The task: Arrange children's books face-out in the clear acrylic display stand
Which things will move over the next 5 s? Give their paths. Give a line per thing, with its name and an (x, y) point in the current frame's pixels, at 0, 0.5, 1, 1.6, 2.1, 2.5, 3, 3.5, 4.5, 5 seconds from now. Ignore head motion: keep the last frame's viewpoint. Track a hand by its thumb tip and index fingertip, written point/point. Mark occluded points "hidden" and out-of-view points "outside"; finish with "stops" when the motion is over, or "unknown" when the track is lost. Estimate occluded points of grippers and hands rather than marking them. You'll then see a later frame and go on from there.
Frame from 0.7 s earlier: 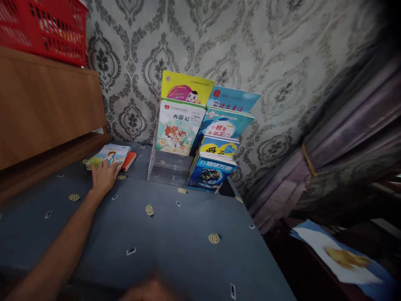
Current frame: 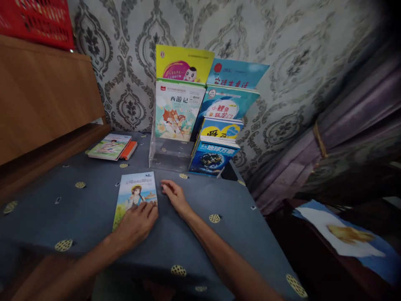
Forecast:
light blue book with girl in straw hat: (136, 201) (141, 205) (138, 206) (140, 206) (140, 207) (141, 207) (140, 207) stops
left hand: (155, 214)/(156, 215) (135, 183)/(138, 176) (129, 179)/(131, 178) (129, 179)/(132, 178) (129, 179)/(131, 178) (129, 179)/(131, 178) (128, 179)/(131, 178) (128, 180)/(131, 178) (131, 180)/(133, 178) (131, 180)/(128, 180)
right hand: (162, 185)/(159, 183) (154, 201)/(150, 193) (148, 208)/(145, 196) (148, 208)/(146, 195) (148, 208)/(146, 195) (148, 208)/(146, 195) (148, 207)/(145, 196) (148, 206)/(146, 195) (148, 187)/(149, 177) (147, 187)/(149, 179)

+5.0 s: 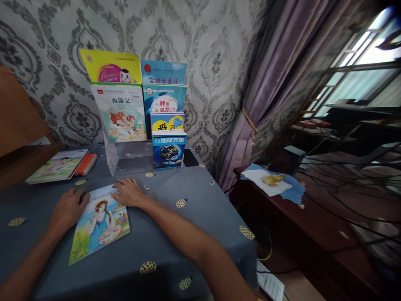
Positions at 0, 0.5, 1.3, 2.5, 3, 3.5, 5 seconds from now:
light blue book with girl in straw hat: (101, 222) (106, 224) (117, 226) (114, 226) (114, 227) (114, 226) (123, 208)
left hand: (88, 194)/(87, 196) (90, 192)/(88, 199) (108, 188)/(112, 191) (111, 187)/(115, 189) (111, 187)/(115, 190) (111, 187)/(116, 190) (138, 210)/(151, 202)
right hand: (111, 195)/(113, 187) (111, 196)/(111, 188) (106, 205)/(110, 199) (133, 202)/(134, 190) (131, 207)/(133, 194) (104, 277)/(115, 255) (139, 230)/(134, 229)

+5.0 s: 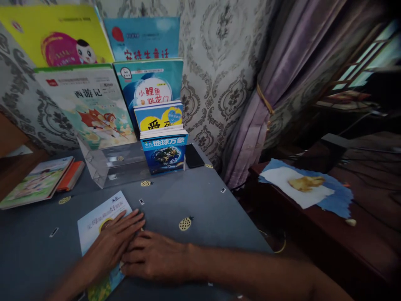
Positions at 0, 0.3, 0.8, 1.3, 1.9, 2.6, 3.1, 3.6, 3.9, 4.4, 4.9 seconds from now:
light blue book with girl in straw hat: (108, 241) (107, 244) (110, 243) (117, 242) (116, 233) (103, 214) (103, 213) (105, 208) (103, 196) (88, 183) (59, 135)
left hand: (130, 236)/(146, 223) (129, 235)/(143, 222) (96, 228)/(104, 213) (87, 221)/(94, 210) (93, 214)/(100, 208) (95, 211)/(105, 199) (92, 231)/(106, 213) (81, 224)/(94, 210) (70, 204)/(81, 199) (61, 194)/(61, 195) unknown
right hand: (130, 273)/(123, 270) (132, 273)/(124, 271) (111, 266)/(109, 259) (105, 225)/(107, 207) (117, 206)/(123, 190) (113, 216)/(118, 206) (109, 217)/(109, 210) (124, 210)/(120, 204) (123, 201)/(117, 193) (110, 186)/(99, 183) (100, 133)/(88, 127)

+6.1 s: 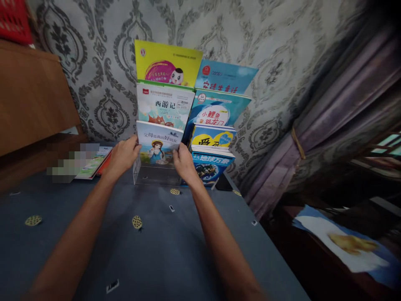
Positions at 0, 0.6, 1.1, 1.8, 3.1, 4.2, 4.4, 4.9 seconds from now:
green book with boy playing guitar: (83, 162) (83, 162) (83, 162) (83, 162) (83, 162) (78, 170) (83, 193) (101, 219)
right hand: (174, 150)/(170, 143) (171, 152)/(174, 140) (171, 152)/(169, 144) (169, 153)/(171, 142) (170, 152)/(171, 139) (127, 223)/(121, 219) (131, 222)/(123, 214) (129, 221)/(120, 214)

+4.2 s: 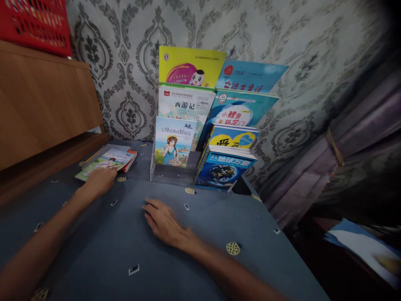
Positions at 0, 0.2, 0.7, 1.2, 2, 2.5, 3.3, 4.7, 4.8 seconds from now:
green book with boy playing guitar: (105, 165) (110, 185) (124, 210) (159, 228) (159, 228) (159, 234) (159, 229) (161, 232) (161, 231)
left hand: (110, 176)/(115, 175) (116, 196)/(124, 189) (121, 207)/(120, 200) (140, 219)/(144, 216) (149, 203)/(152, 198) (147, 198)/(153, 194) (153, 204)/(159, 200) (149, 210)/(150, 196) (148, 208)/(149, 193)
right hand: (146, 216)/(140, 212) (149, 215)/(142, 208) (147, 214)/(139, 207) (142, 209)/(134, 199) (172, 215)/(170, 201) (131, 279)/(121, 274) (181, 203)/(172, 197) (172, 212)/(169, 203) (172, 212)/(168, 203)

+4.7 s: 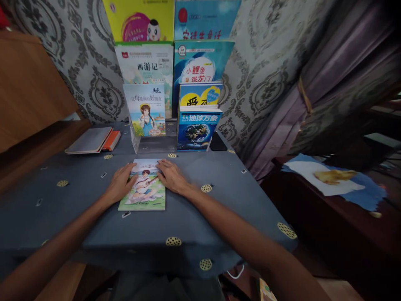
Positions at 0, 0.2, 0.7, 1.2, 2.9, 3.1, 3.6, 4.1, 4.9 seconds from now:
green book with boy playing guitar: (145, 184) (144, 184) (146, 183) (146, 180) (142, 165) (142, 155) (140, 143) (143, 140) (153, 182)
right hand: (157, 173)/(154, 168) (156, 173)/(153, 168) (158, 172)/(154, 165) (158, 166)/(164, 152) (156, 162)/(151, 162) (153, 152)/(149, 152) (150, 131)/(147, 134) (153, 133)/(150, 128) unknown

